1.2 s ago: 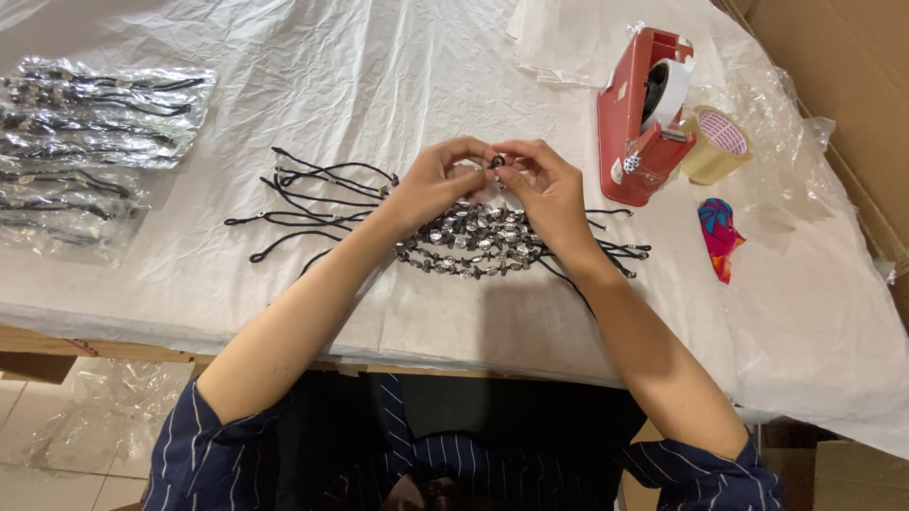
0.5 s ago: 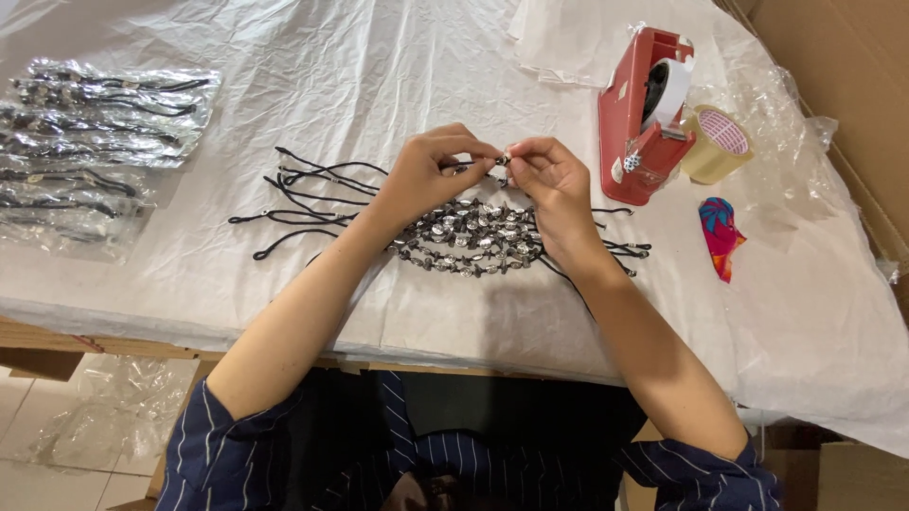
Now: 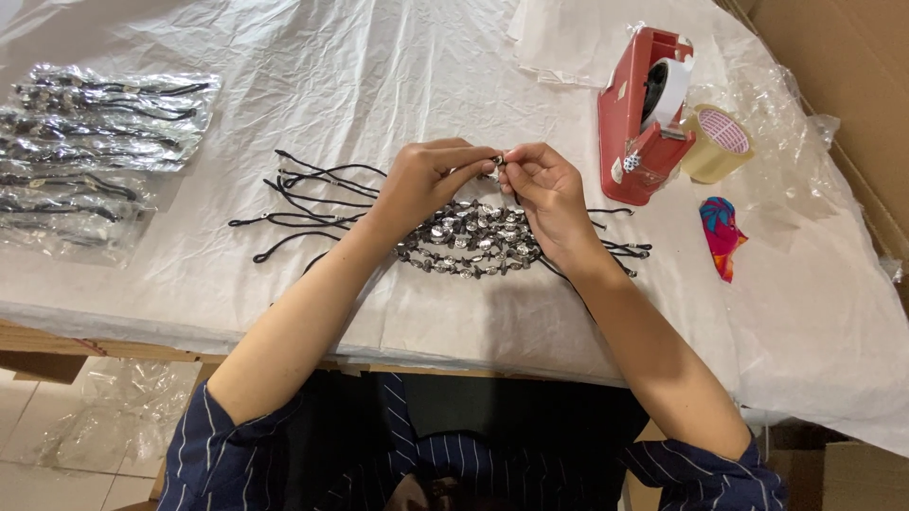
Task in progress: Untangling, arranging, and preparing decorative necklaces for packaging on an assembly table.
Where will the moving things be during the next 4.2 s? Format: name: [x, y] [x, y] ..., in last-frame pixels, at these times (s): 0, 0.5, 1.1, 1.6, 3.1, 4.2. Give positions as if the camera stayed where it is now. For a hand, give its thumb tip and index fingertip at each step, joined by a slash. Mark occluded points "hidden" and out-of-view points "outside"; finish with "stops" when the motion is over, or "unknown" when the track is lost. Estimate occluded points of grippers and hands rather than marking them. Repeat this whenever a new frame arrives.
black cord necklace with silver beads: [496, 162] [492, 164] [493, 187] [506, 151] [517, 127] [475, 148]
left hand: [491, 164]/[500, 153] [487, 166]/[497, 155] [501, 197]/[501, 194] [486, 165]/[490, 151] [471, 133]/[475, 114] [482, 150]/[484, 130]
right hand: [506, 167]/[509, 160] [490, 167]/[493, 151] [646, 113]/[649, 104] [713, 100]/[711, 96] [703, 105]/[700, 101] [487, 162]/[476, 149]

